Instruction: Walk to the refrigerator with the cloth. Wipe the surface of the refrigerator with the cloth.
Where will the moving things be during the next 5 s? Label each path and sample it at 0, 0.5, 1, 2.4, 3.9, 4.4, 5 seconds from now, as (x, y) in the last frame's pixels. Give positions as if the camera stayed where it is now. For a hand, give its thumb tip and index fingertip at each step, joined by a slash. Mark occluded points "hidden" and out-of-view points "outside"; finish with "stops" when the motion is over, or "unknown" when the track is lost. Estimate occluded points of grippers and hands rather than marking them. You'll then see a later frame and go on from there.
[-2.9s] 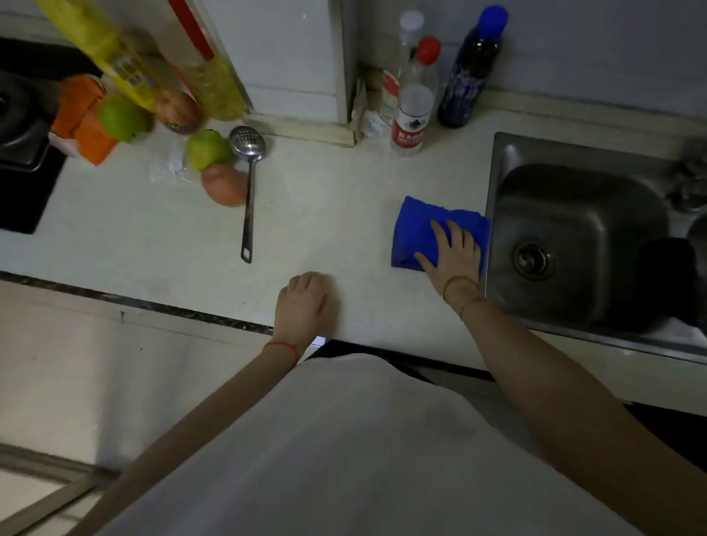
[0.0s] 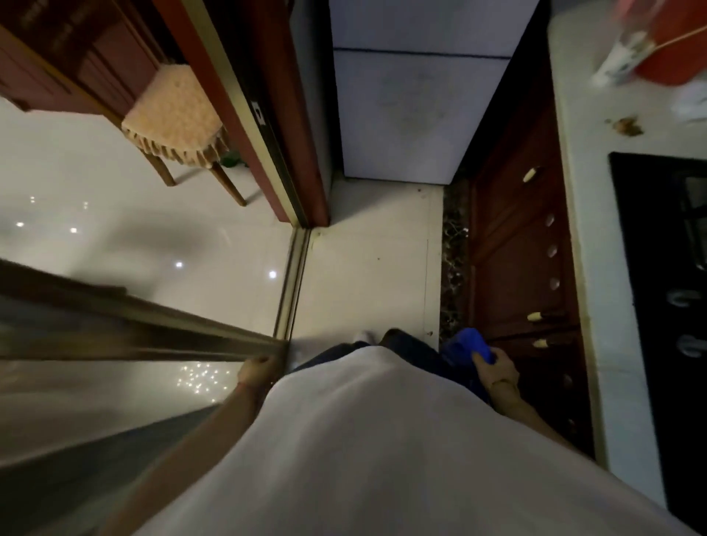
blue cloth: (466, 348) (452, 206) (441, 94) outside outside outside outside

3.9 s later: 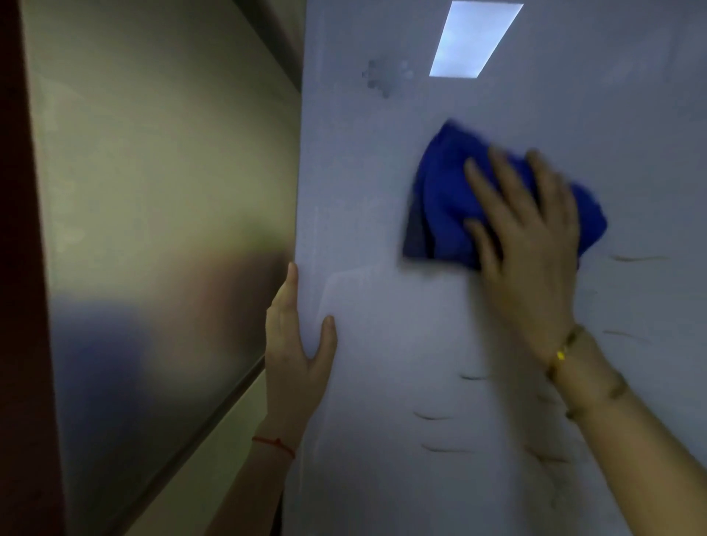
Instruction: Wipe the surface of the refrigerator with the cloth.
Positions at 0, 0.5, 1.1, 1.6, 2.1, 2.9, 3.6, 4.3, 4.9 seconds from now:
blue cloth: (497, 203) (513, 229) (470, 348) (447, 318) (436, 328) (464, 212) (518, 243) (562, 246) (544, 383)
left hand: (327, 314)/(286, 267) (331, 319)/(289, 273) (334, 333)/(295, 291) (333, 333)/(293, 290) (337, 318)/(298, 269) (338, 308)/(302, 259) (337, 308)/(302, 261) (352, 321)/(315, 279) (392, 329)/(363, 285)
right hand: (475, 212)/(481, 162) (492, 234)/(498, 189) (441, 359)/(434, 319) (431, 322)/(416, 285) (425, 327)/(402, 295) (435, 222)/(430, 180) (503, 250)/(491, 210) (537, 255)/(541, 215) (531, 385)/(512, 351)

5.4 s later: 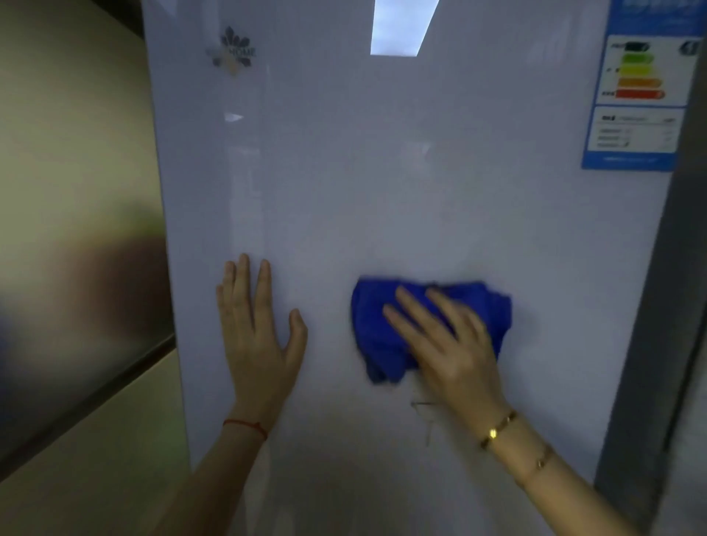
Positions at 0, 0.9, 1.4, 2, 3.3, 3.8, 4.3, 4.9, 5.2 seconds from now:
blue cloth: (428, 325) (449, 373) (469, 295) (433, 299) (329, 223) (340, 279) (334, 401) (412, 415) (442, 379)
left hand: (288, 305)/(256, 264) (301, 339)/(267, 300) (302, 341)/(269, 302) (273, 281)/(241, 237) (234, 271)/(198, 226) (234, 271)/(200, 225) (227, 290)/(193, 249) (243, 324)/(211, 285) (267, 312)/(239, 273)
right hand: (417, 330)/(399, 300) (435, 382)/(423, 353) (455, 303)/(448, 269) (425, 301)/(407, 272) (319, 231)/(296, 193) (335, 288)/(311, 254) (336, 403)/(304, 382) (408, 416)/(390, 390) (435, 387)/(427, 358)

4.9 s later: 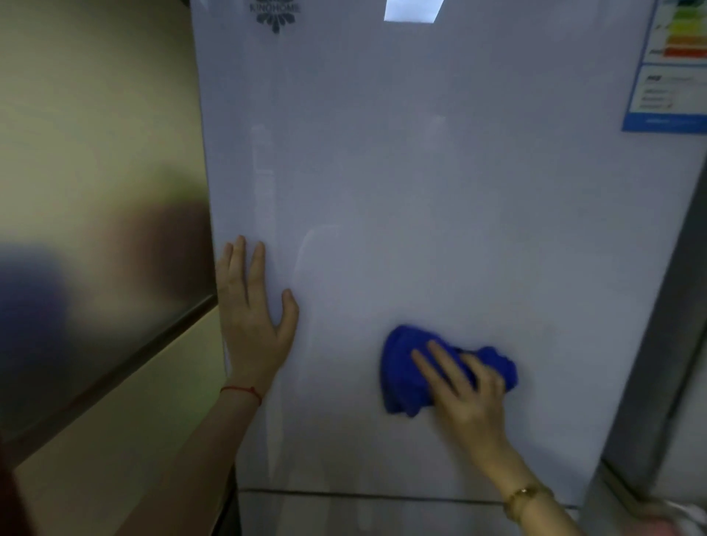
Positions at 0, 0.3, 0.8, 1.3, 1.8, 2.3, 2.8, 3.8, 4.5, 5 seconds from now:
blue cloth: (442, 371) (471, 339) (453, 295) (416, 274) (418, 248) (484, 277) (485, 383) outside outside outside
left hand: (282, 284)/(253, 246) (305, 273)/(279, 234) (312, 271)/(285, 231) (311, 272)/(283, 231) (311, 272)/(283, 231) (309, 271)/(282, 230) (305, 407)/(290, 365) outside stops
right hand: (436, 373)/(421, 348) (462, 347)/(458, 319) (445, 299)/(433, 271) (410, 278)/(393, 249) (411, 255)/(393, 224) (471, 283)/(464, 253) (468, 382)/(462, 352) outside outside/(342, 535) outside/(334, 523)

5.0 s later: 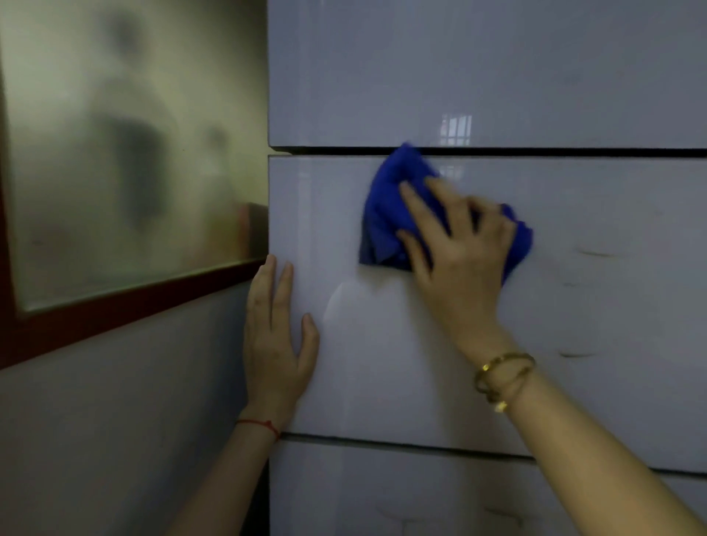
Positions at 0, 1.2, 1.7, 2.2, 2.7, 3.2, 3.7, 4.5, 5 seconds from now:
blue cloth: (439, 219) (475, 366) (518, 373) (540, 366) (509, 337) (549, 373) (497, 347) (496, 199) (589, 206)
left hand: (303, 310)/(282, 266) (329, 302)/(297, 260) (352, 291)/(324, 248) (351, 292)/(323, 249) (353, 293)/(323, 249) (353, 294)/(324, 249) (351, 296)/(324, 247) (337, 297)/(307, 251) (337, 296)/(308, 252)
right hand: (411, 221)/(419, 182) (460, 366)/(442, 341) (501, 377)/(487, 346) (522, 370)/(510, 337) (491, 338)/(479, 309) (534, 372)/(518, 342) (485, 346)/(466, 322) (478, 198)/(487, 161) (580, 194)/(601, 159)

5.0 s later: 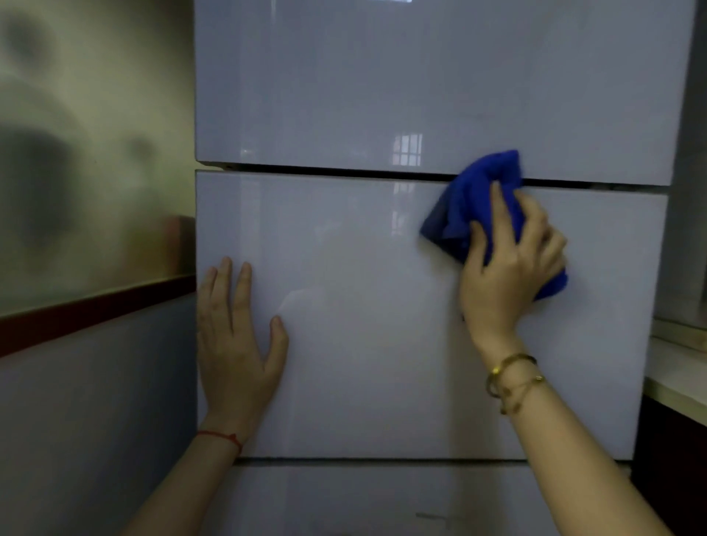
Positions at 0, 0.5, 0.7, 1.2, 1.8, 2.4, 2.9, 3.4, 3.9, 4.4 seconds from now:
blue cloth: (495, 227) (550, 236) (493, 315) (386, 382) (372, 503) outside outside outside outside outside
left hand: (269, 312)/(238, 268) (269, 312)/(237, 269) (270, 312)/(236, 267) (270, 334)/(237, 287) (262, 496)/(232, 447) outside/(232, 502) outside/(222, 504) outside/(223, 507) stops
right hand: (487, 216)/(502, 186) (548, 222)/(570, 195) (485, 312)/(498, 283) (376, 385)/(357, 359) (366, 506)/(342, 476) outside outside outside/(375, 535) outside outside

